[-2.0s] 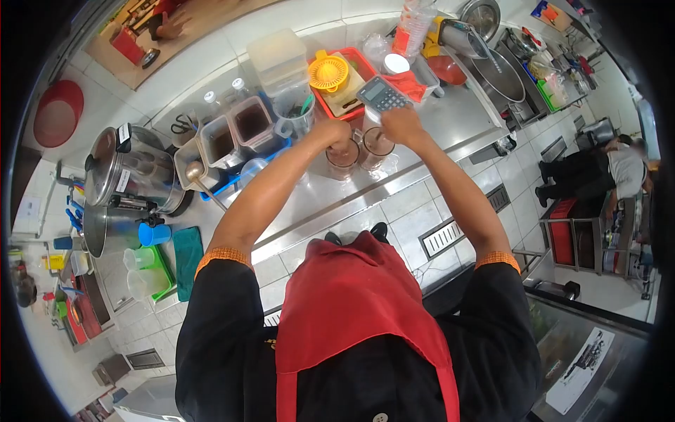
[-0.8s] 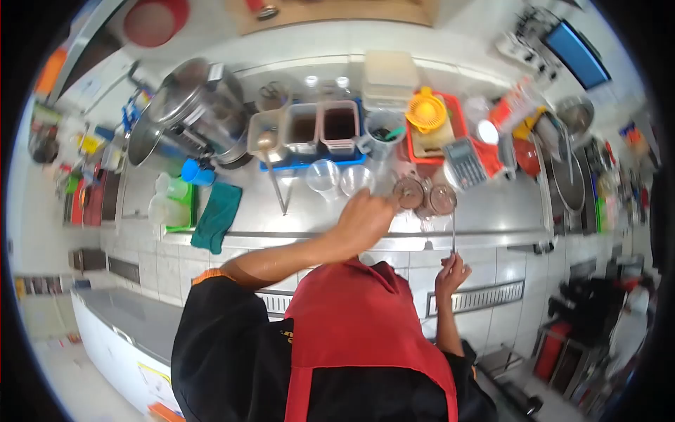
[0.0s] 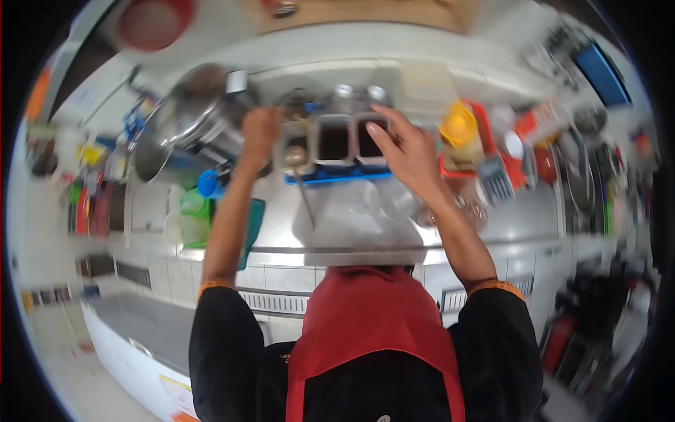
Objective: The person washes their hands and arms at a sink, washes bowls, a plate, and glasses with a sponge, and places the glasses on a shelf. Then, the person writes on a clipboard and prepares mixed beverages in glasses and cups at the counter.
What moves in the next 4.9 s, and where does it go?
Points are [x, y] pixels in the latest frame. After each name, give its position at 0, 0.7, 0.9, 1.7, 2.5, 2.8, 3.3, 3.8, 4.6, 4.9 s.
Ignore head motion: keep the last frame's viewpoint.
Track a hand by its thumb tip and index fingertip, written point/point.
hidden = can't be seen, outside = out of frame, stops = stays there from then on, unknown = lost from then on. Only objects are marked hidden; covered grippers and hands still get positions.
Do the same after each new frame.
glass mug with handle: [472, 215] [472, 219] [469, 219] [462, 269] [494, 264] [499, 259] [472, 254] [519, 253] [525, 214] [525, 214]
glass mug with handle: [426, 215] [438, 213] [437, 213] [444, 213] stops
clear plastic cup with red print: [397, 200] [397, 200] [397, 200] [421, 275] [464, 255] [460, 251] [434, 241] [394, 198] [400, 187] [400, 187]
clear plastic cup with red print: [362, 197] [362, 197] [362, 197] [362, 197] [362, 197] [362, 197] [362, 197] [362, 197] [363, 194] [391, 234]
left hand: [283, 110]/[275, 107] [451, 228]/[428, 200] [442, 231]/[428, 207] [403, 282]/[398, 264] [449, 259]/[449, 235] [448, 257]/[445, 233] [431, 247]/[422, 223] [404, 204]/[387, 188] [375, 204]/[348, 188] [388, 245]/[375, 219]
right hand: [373, 129]/[378, 113] [456, 229]/[484, 208] [453, 229]/[476, 210] [447, 285]/[474, 254] [505, 275]/[510, 249] [504, 264]/[493, 242] [466, 275]/[487, 240] [500, 263]/[525, 247] [429, 227]/[463, 212] [428, 229]/[453, 212]

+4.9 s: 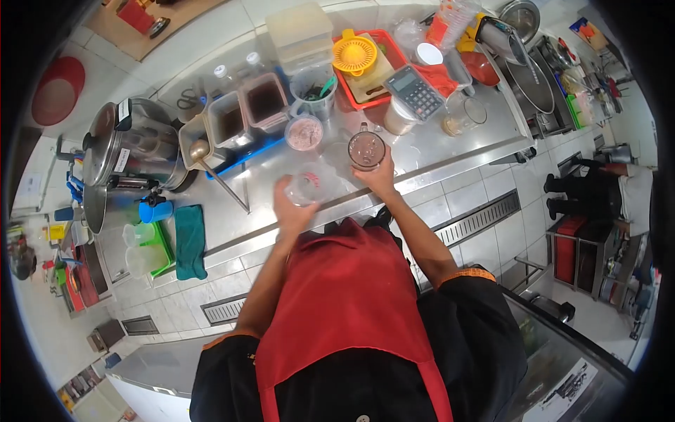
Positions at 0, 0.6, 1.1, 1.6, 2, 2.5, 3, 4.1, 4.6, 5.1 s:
glass mug with handle: [464, 115] [464, 115] [464, 115] [464, 115] [464, 115] [464, 115] [464, 115] [464, 115] [470, 111] [519, 102]
glass mug with handle: [366, 150] [394, 158] [397, 163] [399, 166] [388, 161] [410, 131] [387, 160] [363, 135] stops
clear plastic cup with red print: [309, 187] [358, 165] [363, 168] [366, 170] [364, 168] [363, 165] [348, 164] [275, 153] stops
left hand: [314, 199]/[287, 177] [360, 179]/[350, 149] [370, 183]/[361, 152] [368, 182]/[356, 152] [368, 178]/[354, 153] [376, 180]/[353, 149] [364, 179]/[337, 147] [300, 161]/[266, 143] [270, 269]/[259, 263] [291, 269]/[289, 265]
right hand: [353, 168]/[376, 140] [408, 178]/[412, 139] [422, 178]/[407, 142] [421, 173]/[395, 142] [417, 170]/[385, 138] [405, 169]/[375, 133] [395, 190]/[394, 141] [426, 216]/[439, 200] [455, 116]/[484, 108] [498, 108]/[527, 94]

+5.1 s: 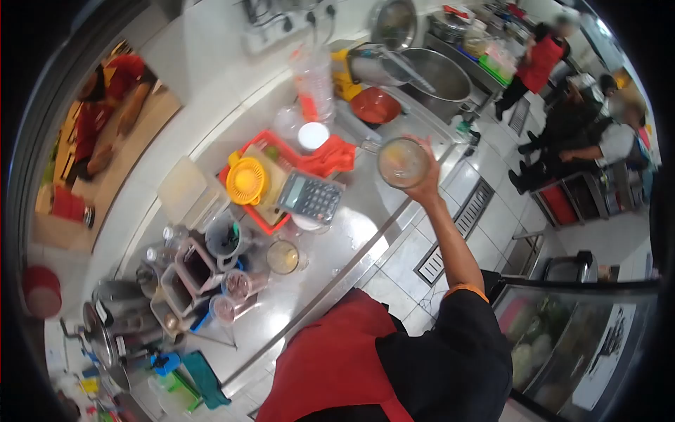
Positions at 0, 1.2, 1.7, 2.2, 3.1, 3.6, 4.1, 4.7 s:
glass mug with handle: [402, 162] [227, 338] [218, 347] [240, 341] [227, 350] [224, 354] [215, 352] [179, 323]
metal stirring spoon: hidden hidden [118, 285] [238, 348] [228, 367] [222, 360] [211, 366] [167, 351]
left hand: [291, 379]/[288, 376] [243, 344]/[234, 341] [234, 356]/[236, 351] [249, 353]/[248, 350] [242, 364]/[237, 358] [237, 365]/[227, 361] [227, 366]/[223, 362] [181, 344]/[177, 343]
right hand: [388, 176]/[411, 139] [141, 270]/[138, 262] [108, 269]/[108, 263] [251, 350]/[247, 346] [241, 367]/[241, 366] [239, 362]/[238, 362] [226, 369]/[224, 369] [187, 353]/[186, 353]

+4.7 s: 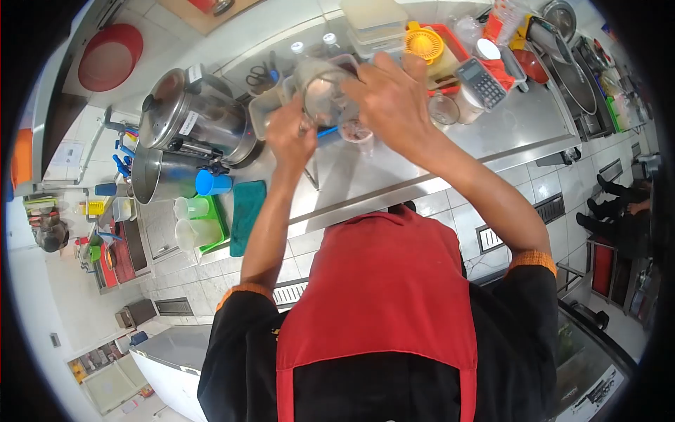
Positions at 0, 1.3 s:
glass mug with handle: [327, 95] [385, 78]
metal stirring spoon: [335, 83] [394, 102]
left hand: [311, 119]/[308, 113] [369, 92]/[356, 92]
right hand: [366, 96]/[363, 96] [413, 116]/[408, 100]

